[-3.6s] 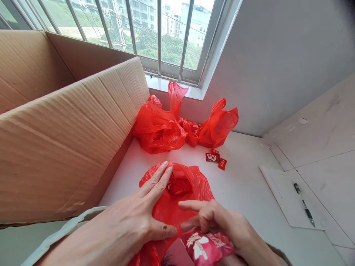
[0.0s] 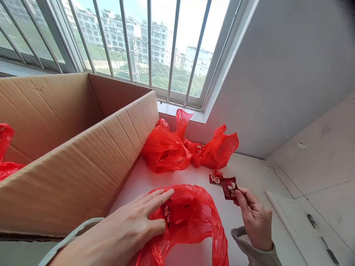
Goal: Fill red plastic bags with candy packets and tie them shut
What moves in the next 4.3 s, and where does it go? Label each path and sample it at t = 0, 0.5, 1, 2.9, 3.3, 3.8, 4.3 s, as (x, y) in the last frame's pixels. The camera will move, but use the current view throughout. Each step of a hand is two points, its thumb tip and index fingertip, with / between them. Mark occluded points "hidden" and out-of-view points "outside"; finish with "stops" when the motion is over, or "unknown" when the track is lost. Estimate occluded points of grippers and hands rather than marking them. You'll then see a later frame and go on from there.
red plastic bag: (190, 218) (180, 213) (190, 211) (214, 194) (208, 191) (222, 192) (215, 201)
left hand: (147, 231)/(172, 231) (147, 220)/(175, 218) (171, 181)/(170, 190) unknown
right hand: (237, 193)/(233, 189) (197, 219)/(193, 202) (226, 218)/(224, 223) (240, 174)/(229, 168) (248, 168)/(241, 162) (252, 173)/(248, 167) (219, 179)/(212, 164)

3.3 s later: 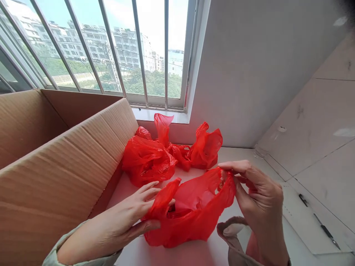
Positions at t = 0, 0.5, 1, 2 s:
red plastic bag: (189, 211) (202, 212) (192, 230) (178, 228)
left hand: (157, 224)/(173, 206) (192, 189)/(189, 190) (202, 198)/(196, 224) (174, 187)/(178, 203)
right hand: (229, 173)/(219, 169) (232, 182)/(223, 179) (194, 198)/(180, 183) (180, 185)/(166, 187)

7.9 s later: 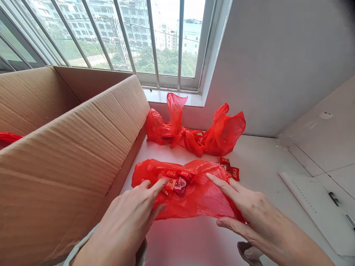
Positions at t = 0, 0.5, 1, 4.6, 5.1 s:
red plastic bag: (186, 191) (188, 191) (201, 190) (187, 182) (187, 182)
red plastic bag: (224, 133) (224, 133) (224, 133) (238, 156) (234, 151)
right hand: (223, 212)/(207, 178) (244, 216)/(224, 191) (255, 201)/(247, 207) (276, 181)/(264, 192) (278, 161)/(271, 161)

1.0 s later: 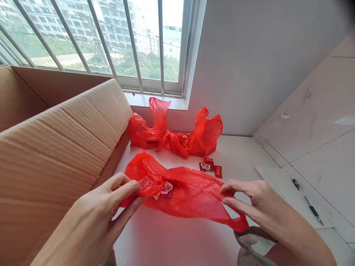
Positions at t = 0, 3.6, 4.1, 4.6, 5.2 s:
red plastic bag: (183, 192) (171, 187) stops
red plastic bag: (205, 134) (218, 157) (215, 152) (209, 150) (221, 159)
right hand: (230, 196)/(224, 203) (247, 176)/(239, 187) (250, 158)/(245, 159) (221, 170)/(222, 164) (245, 182)/(240, 182)

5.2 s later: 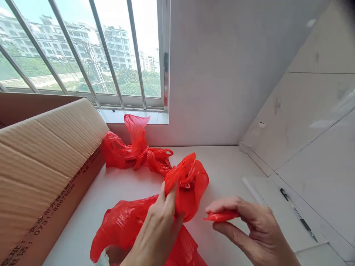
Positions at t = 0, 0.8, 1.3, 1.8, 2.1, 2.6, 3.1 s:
red plastic bag: (133, 225) (133, 225) (133, 225) (123, 249) (157, 234) (186, 156) (179, 169)
red plastic bag: (187, 186) (181, 185) (173, 186) (195, 170) (218, 184) (251, 211) (131, 222)
left hand: (170, 205)/(181, 175) (113, 263)/(133, 219) outside/(174, 263) (154, 250)/(159, 252) (170, 199)/(164, 203) (191, 140)/(187, 138) (134, 212)/(137, 176)
right hand: (212, 215)/(207, 214) (213, 192)/(212, 169) (167, 186)/(161, 186) (207, 165)/(209, 162) (230, 167)/(232, 163) (268, 186)/(268, 178) (144, 237)/(136, 253)

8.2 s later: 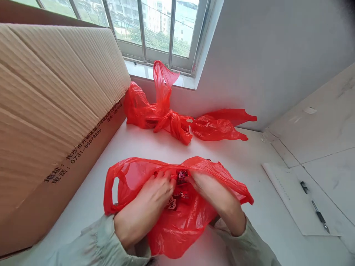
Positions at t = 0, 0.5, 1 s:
red plastic bag: (179, 207) (175, 195) (167, 201)
small dark candy packet: (182, 179) (184, 180) (173, 181)
left hand: (160, 191)/(172, 185) (154, 187)/(157, 199) (175, 184)/(170, 188)

